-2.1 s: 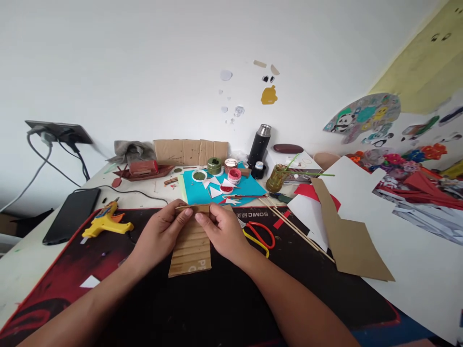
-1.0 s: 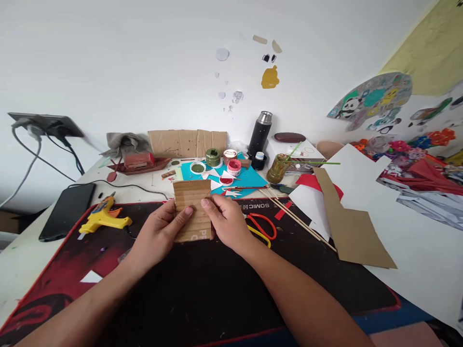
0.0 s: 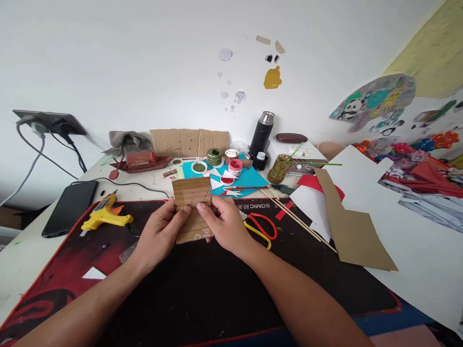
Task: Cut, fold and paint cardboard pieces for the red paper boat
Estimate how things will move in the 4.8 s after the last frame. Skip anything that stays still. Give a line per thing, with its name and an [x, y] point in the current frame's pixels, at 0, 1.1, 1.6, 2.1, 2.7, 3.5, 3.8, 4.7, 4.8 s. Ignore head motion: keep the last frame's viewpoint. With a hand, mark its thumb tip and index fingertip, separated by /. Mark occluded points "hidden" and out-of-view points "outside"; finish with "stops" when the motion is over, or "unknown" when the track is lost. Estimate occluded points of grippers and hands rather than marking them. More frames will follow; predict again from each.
small corrugated cardboard rectangle: [193, 208] [192, 212] [196, 208] [192, 206] [195, 201] [196, 203] [191, 202] [192, 197] [193, 197]
right hand: [195, 204]/[199, 213] [192, 211]/[194, 214] [197, 205]/[199, 208] [202, 201]/[213, 218] [199, 203]/[205, 211] [195, 206]/[198, 207] [196, 203]/[200, 208] stops

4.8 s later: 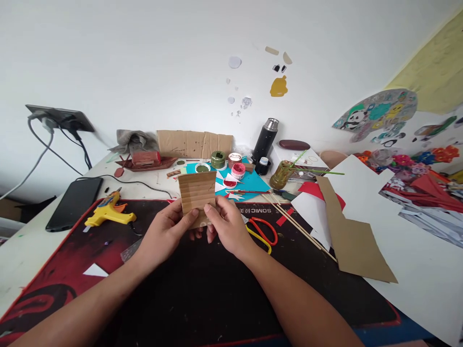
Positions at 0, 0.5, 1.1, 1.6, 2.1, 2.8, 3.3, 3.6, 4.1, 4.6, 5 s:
small corrugated cardboard rectangle: [198, 199] [197, 201] [196, 195] [193, 197] [196, 198] [191, 196] [193, 193] [199, 203] [199, 207] [196, 207] [202, 208]
left hand: [206, 209]/[203, 212] [205, 208]/[200, 210] [206, 209]/[199, 221] [204, 210]/[203, 211] [207, 211]/[200, 212] [169, 183]/[185, 210] [181, 199]/[180, 197] [185, 207]/[184, 206] [181, 203]/[172, 216] [180, 202]/[185, 212] [188, 202]/[192, 210]
right hand: [202, 204]/[206, 212] [199, 207]/[205, 212] [205, 201]/[213, 212] [204, 203]/[209, 212] [199, 209]/[207, 214] [212, 201]/[208, 203] [220, 190]/[217, 183] [225, 184]/[218, 191] [215, 191]/[216, 208] [210, 191]/[211, 212] [210, 191]/[217, 216]

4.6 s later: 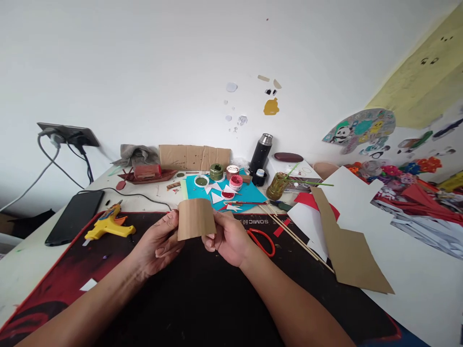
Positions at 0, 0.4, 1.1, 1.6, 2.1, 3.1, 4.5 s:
small corrugated cardboard rectangle: [196, 218] [201, 219] [194, 215] [187, 225] [178, 273] [203, 270] hidden
green paintbrush: [315, 183] [315, 183] [315, 183] [315, 183] [315, 183] [315, 183] [310, 175]
red paper boat: [204, 223] [204, 223] [204, 223] [204, 223] [204, 223] [186, 204] [183, 199]
left hand: [182, 213]/[186, 223] [189, 214]/[192, 221] [178, 202]/[169, 218] [184, 212]/[177, 218] [175, 254]/[167, 257] [204, 256]/[189, 266] unknown
right hand: [210, 202]/[211, 223] [210, 203]/[216, 227] [219, 201]/[211, 217] [201, 213]/[210, 226] [220, 199]/[222, 207] [195, 215]/[201, 214] [301, 168]/[295, 177]

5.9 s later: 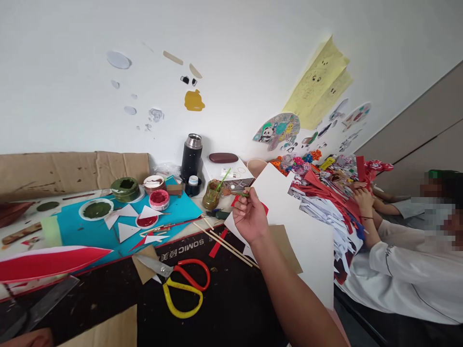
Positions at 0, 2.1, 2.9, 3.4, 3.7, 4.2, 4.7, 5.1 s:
green paintbrush: [240, 193] [202, 196] [175, 159] [166, 163] [159, 163] [157, 165] [166, 162] [164, 164]
right hand: [248, 185]/[246, 193] [211, 185]/[205, 195] [179, 156]/[177, 168] [169, 166]/[167, 175] [162, 168]/[162, 179] [160, 169]/[161, 180] [168, 167]/[167, 176] [166, 169]/[165, 178]

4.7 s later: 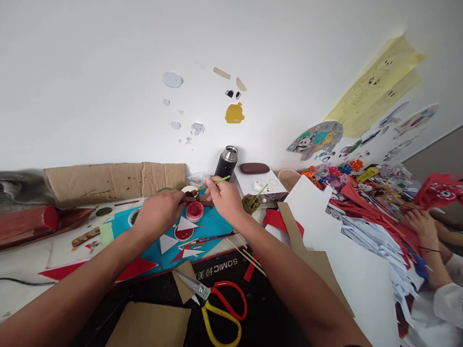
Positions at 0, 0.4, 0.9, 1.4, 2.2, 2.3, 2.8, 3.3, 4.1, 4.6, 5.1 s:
small corrugated cardboard rectangle: [150, 327] [150, 327] [150, 327] [150, 327] [150, 327] [150, 327] [150, 327] [150, 327] [149, 331] [158, 319] [160, 317]
green paintbrush: [214, 183] [211, 184] [210, 186] [209, 186] [211, 186] [214, 184] [213, 187] [216, 184] [232, 206] [224, 271] [216, 310]
left hand: [184, 200]/[182, 203] [184, 201]/[182, 204] [185, 201]/[182, 204] [185, 201]/[181, 204] [185, 201]/[182, 204] [185, 201]/[182, 204] [185, 199]/[181, 203] [180, 195]/[179, 198] outside/[151, 307] outside/[149, 320] outside/[139, 332]
right hand: [206, 180]/[205, 189] [204, 182]/[202, 190] [204, 182]/[201, 190] [200, 184]/[199, 194] [204, 182]/[202, 192] [207, 182]/[204, 191] [207, 181]/[204, 191] [210, 178]/[206, 187] [233, 193]/[222, 201] [229, 258]/[220, 262] [205, 307]/[200, 304]

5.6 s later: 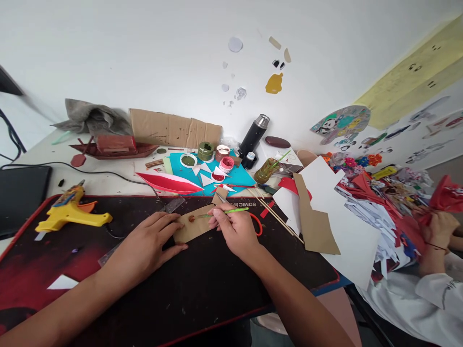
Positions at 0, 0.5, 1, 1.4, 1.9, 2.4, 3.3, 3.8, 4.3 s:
green paintbrush: [221, 212] [241, 212] [233, 209] [236, 209] [238, 214] [223, 225] [242, 207] stops
right hand: [215, 207]/[207, 215] [230, 205]/[221, 213] [225, 205]/[219, 212] [228, 205]/[220, 213] [229, 210]/[222, 221] [213, 220]/[206, 233] [234, 202]/[225, 213] [237, 203]/[229, 214] [241, 201]/[233, 212]

